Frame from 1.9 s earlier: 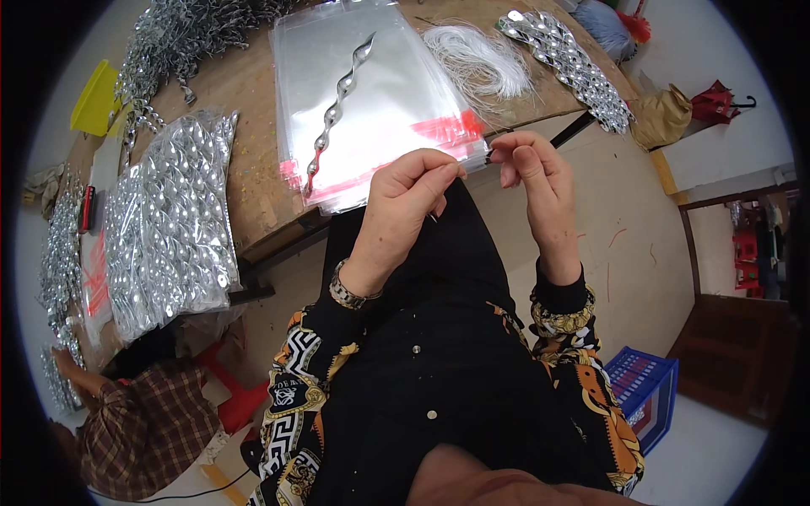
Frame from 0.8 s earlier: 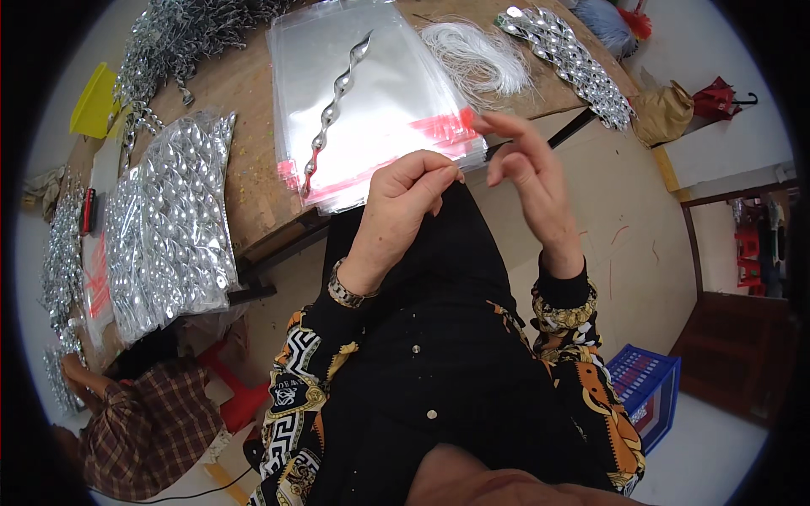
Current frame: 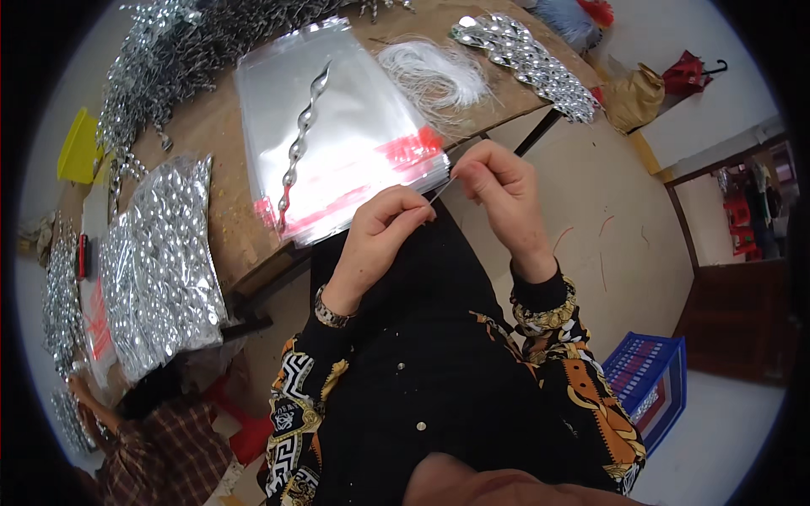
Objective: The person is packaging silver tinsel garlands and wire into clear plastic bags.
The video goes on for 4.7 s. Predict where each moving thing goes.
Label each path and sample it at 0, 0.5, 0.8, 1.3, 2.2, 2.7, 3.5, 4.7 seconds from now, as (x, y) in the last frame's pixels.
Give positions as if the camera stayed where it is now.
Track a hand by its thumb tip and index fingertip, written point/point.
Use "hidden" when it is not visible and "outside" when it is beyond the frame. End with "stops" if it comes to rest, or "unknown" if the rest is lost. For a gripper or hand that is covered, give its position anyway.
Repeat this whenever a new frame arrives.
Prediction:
silver twisted spiral ornament: (415, 240) (380, 214) (381, 176) (541, 45) (542, 58) hidden hidden hidden
silver twisted spiral ornament: (299, 144) (299, 144) (299, 144) (309, 118) (306, 125) (306, 118) (451, 149) (351, 190)
thin white string: (442, 191) (339, 197) (286, 129) hidden hidden hidden hidden hidden
left hand: (421, 210)/(428, 216) (290, 150)/(310, 149) (287, 136)/(302, 111) (303, 169)/(302, 147) (295, 171)/(292, 148) (290, 163)/(289, 143) (397, 224)/(397, 181) (367, 170)/(377, 168)
right hand: (464, 164)/(458, 176) (401, 235)/(394, 212) (436, 207)/(437, 201) (583, 65)/(586, 64) (557, 55)/(560, 55) (547, 39)/(550, 35) (509, 85)/(493, 86) (450, 99)/(451, 95)

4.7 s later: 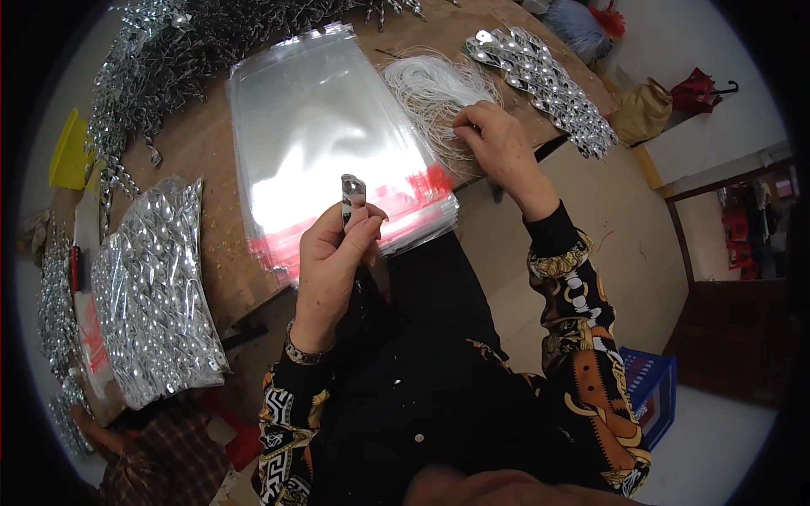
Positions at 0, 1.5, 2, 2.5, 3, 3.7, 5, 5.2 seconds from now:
silver twisted spiral ornament: (353, 234) hidden hidden (360, 244) (362, 242) (371, 232) (357, 278) (347, 279)
thin white string: hidden hidden (446, 96) (450, 91) (457, 94) (468, 119) (479, 132) (484, 135)
right hand: (462, 128)/(464, 123) (446, 96)/(448, 94) (450, 93)/(453, 92) (454, 87)/(459, 86) (459, 85)/(461, 86) (477, 119)/(467, 108) (500, 126)/(493, 114) (501, 131)/(496, 117)

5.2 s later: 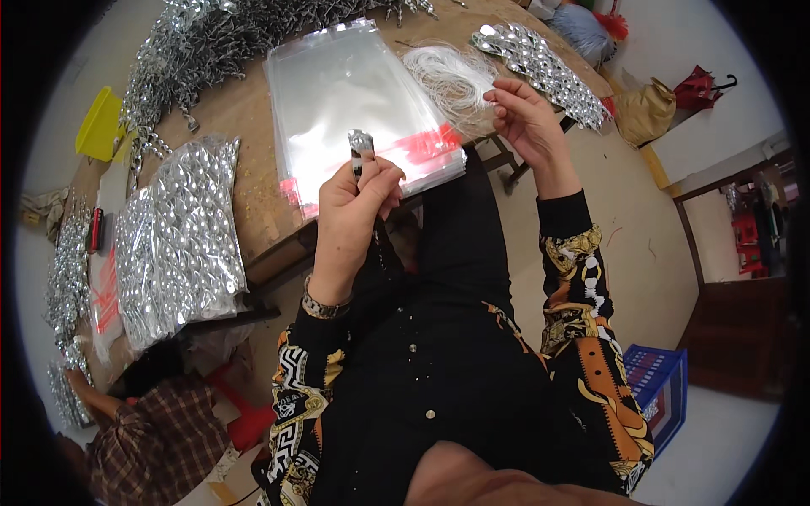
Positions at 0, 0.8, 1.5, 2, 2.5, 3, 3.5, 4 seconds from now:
silver twisted spiral ornament: (370, 196) (422, 204) (425, 197) (409, 207) (397, 222) (400, 214) (406, 192) (417, 190)
thin white string: (486, 100) (445, 188) (474, 199) (480, 177) (466, 191) (432, 189) stops
left hand: (393, 172)/(396, 176) (443, 197)/(443, 206) (449, 188)/(449, 193) (428, 169)/(440, 170) (392, 173)/(420, 164) (398, 180)/(419, 169) (407, 183)/(420, 170) (417, 189)/(427, 173)
right hand: (499, 95)/(495, 86) (450, 204)/(444, 192) (479, 199)/(482, 198) (488, 182)/(489, 184) (472, 179)/(473, 181) (438, 183)/(443, 186) stops

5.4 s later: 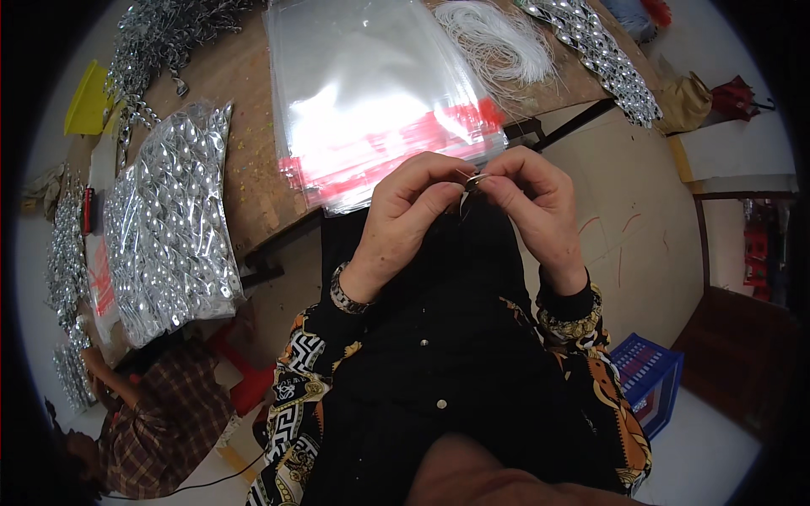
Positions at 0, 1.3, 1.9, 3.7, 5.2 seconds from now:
silver twisted spiral ornament: (467, 199) (429, 183) (404, 191) (400, 214) (407, 224)
thin white string: (473, 178) (445, 163) (404, 180) (410, 174) (430, 177)
left hand: (456, 185)/(469, 171) (420, 155)/(420, 159) (278, 128)/(300, 124) (390, 128)/(393, 101) (417, 154)/(419, 153)
right hand: (485, 182)/(484, 180) (471, 174)/(463, 157) (537, 215)/(530, 201) (428, 138)/(420, 133) (440, 147)/(431, 133)

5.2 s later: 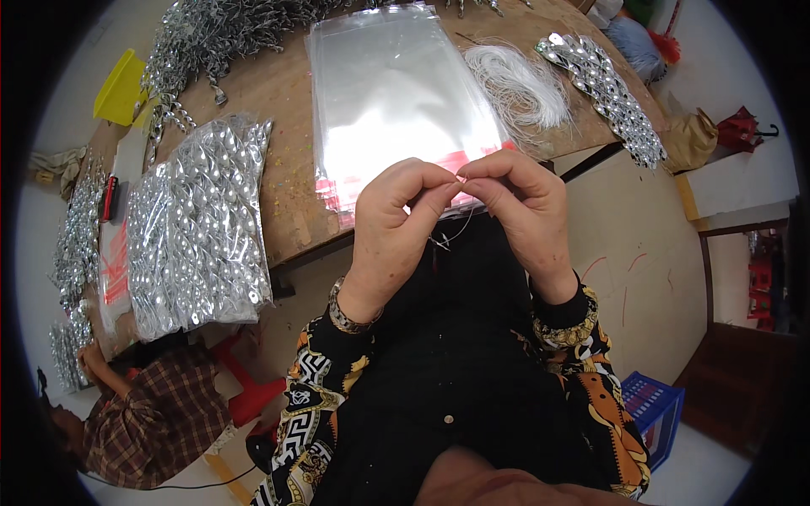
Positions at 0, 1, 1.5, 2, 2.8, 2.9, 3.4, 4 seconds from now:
thin white string: (461, 209) (467, 188) (477, 175) (476, 175) (495, 190) (494, 190) (496, 186) (491, 178)
left hand: (451, 188)/(452, 187) (455, 166)/(484, 165) (464, 176)/(478, 176) (462, 178)/(471, 182) (474, 202)/(475, 199) (476, 202)/(477, 197) (471, 195)/(472, 194) (465, 186)/(471, 186)
right hand: (471, 183)/(465, 171) (485, 166)/(479, 167) (495, 151)/(486, 152) (512, 147)/(491, 151) (510, 155)/(513, 184) (505, 163)/(517, 187) (515, 174)/(516, 190) (515, 182)/(509, 182)

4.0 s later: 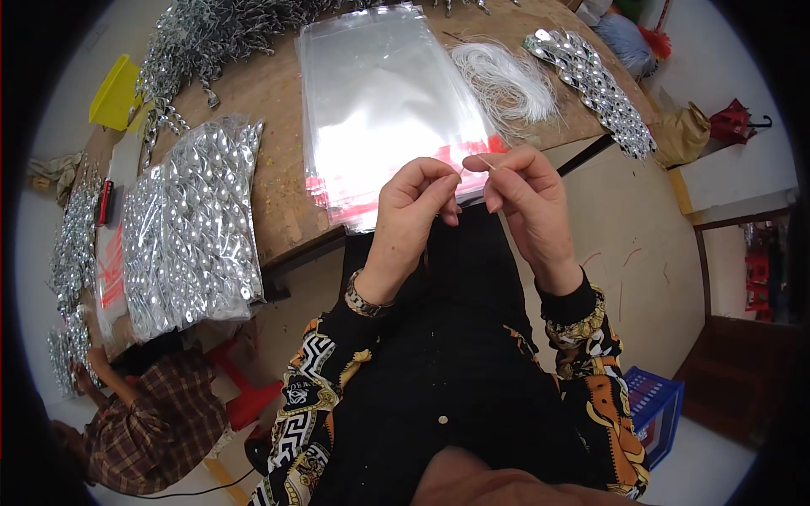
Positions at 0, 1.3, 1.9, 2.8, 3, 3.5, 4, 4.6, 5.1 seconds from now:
thin white string: (476, 170) (469, 189) (477, 192) (481, 187) (475, 193) (471, 186) stops
left hand: (451, 178)/(457, 178) (462, 183)/(473, 185) (462, 191)/(474, 199) (465, 192)/(473, 201) (464, 191)/(473, 198) (466, 193)/(475, 197) (467, 198)/(474, 199) (465, 194)/(473, 196) (462, 191)/(473, 196)
right hand: (499, 172)/(494, 172) (484, 208)/(481, 203) (494, 191)/(488, 188) (502, 190)/(499, 184) (492, 196)/(488, 191) (488, 191)/(486, 185) stops

